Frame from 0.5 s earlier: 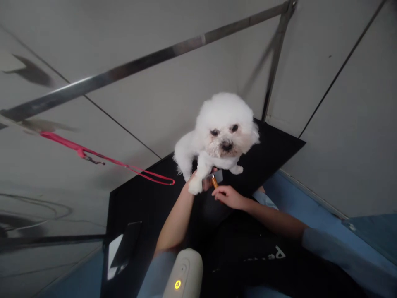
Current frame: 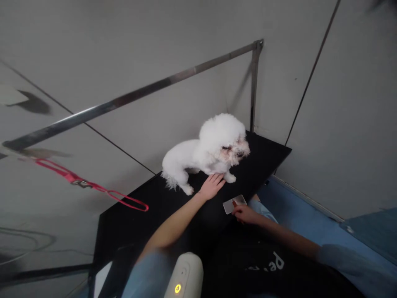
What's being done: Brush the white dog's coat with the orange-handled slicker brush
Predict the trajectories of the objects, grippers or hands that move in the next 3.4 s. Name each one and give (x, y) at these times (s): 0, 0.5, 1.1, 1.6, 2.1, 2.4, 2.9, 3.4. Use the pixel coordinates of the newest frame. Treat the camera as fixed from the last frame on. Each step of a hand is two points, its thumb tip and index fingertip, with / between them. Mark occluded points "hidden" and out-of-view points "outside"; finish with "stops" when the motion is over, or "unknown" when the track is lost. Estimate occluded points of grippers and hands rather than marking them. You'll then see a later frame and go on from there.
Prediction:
orange-handled slicker brush: (235, 206) (232, 218) hidden hidden (227, 160) (217, 166) (210, 175) (210, 179)
fluffy white dog: (203, 155) (199, 156) (206, 154) (205, 151) (203, 148) (207, 145) (201, 150) (199, 150)
left hand: (217, 183)/(223, 178) (214, 183)/(214, 176) (171, 164)/(187, 167) (218, 185)/(221, 164) (221, 166)/(221, 167) (217, 150)/(214, 154) (214, 153)/(209, 160) (217, 155)/(209, 159)
right hand: (235, 214)/(230, 216) (237, 229)/(230, 231) (215, 184)/(209, 188) (225, 176)/(220, 180) (229, 174)/(225, 178) (216, 176)/(216, 170) (208, 177)/(208, 179) (204, 187)/(207, 190)

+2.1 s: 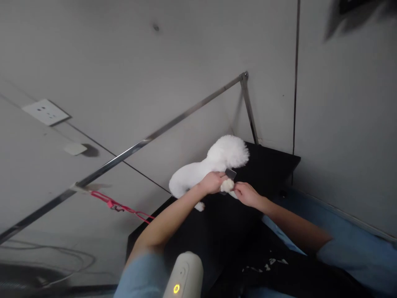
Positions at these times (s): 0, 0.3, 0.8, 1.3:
orange-handled slicker brush: (231, 176) (222, 183) (217, 192) (217, 197)
left hand: (225, 183)/(226, 184) (217, 171)/(216, 174) (214, 175)/(212, 179) (218, 175)/(213, 178)
right hand: (235, 190)/(231, 194) (222, 194)/(221, 187) (215, 194)/(216, 197) (212, 205)/(215, 207)

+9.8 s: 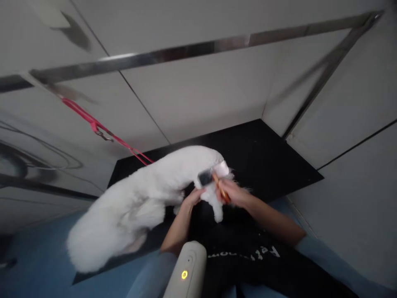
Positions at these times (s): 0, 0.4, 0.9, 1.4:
orange-handled slicker brush: (216, 179) (217, 186) (221, 208) (222, 190)
fluffy white dog: hidden (154, 187) (166, 185) (159, 181)
right hand: (214, 191)/(217, 199) (216, 195)/(217, 203) (217, 207)/(219, 212) (222, 202)/(222, 213)

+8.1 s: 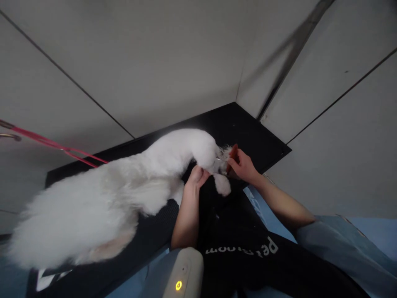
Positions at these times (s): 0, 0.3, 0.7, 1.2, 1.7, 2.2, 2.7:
orange-handled slicker brush: (227, 161) (227, 169) (222, 191) (225, 177) (228, 168) (226, 166) (220, 162)
fluffy white dog: (127, 190) (132, 188) (135, 188) (141, 182) (145, 182) (153, 180) (167, 172)
left hand: (208, 158)/(212, 157) (207, 161)/(209, 160) (201, 161)/(207, 160) (192, 166)/(203, 163) (196, 166)/(200, 166) (210, 171)/(209, 169) (205, 173)/(206, 171)
right hand: (225, 163)/(226, 161) (225, 167)/(226, 164) (224, 178)/(225, 176) (227, 171)/(227, 170) (231, 168)/(230, 169) (232, 160)/(231, 161) (227, 155)/(225, 156)

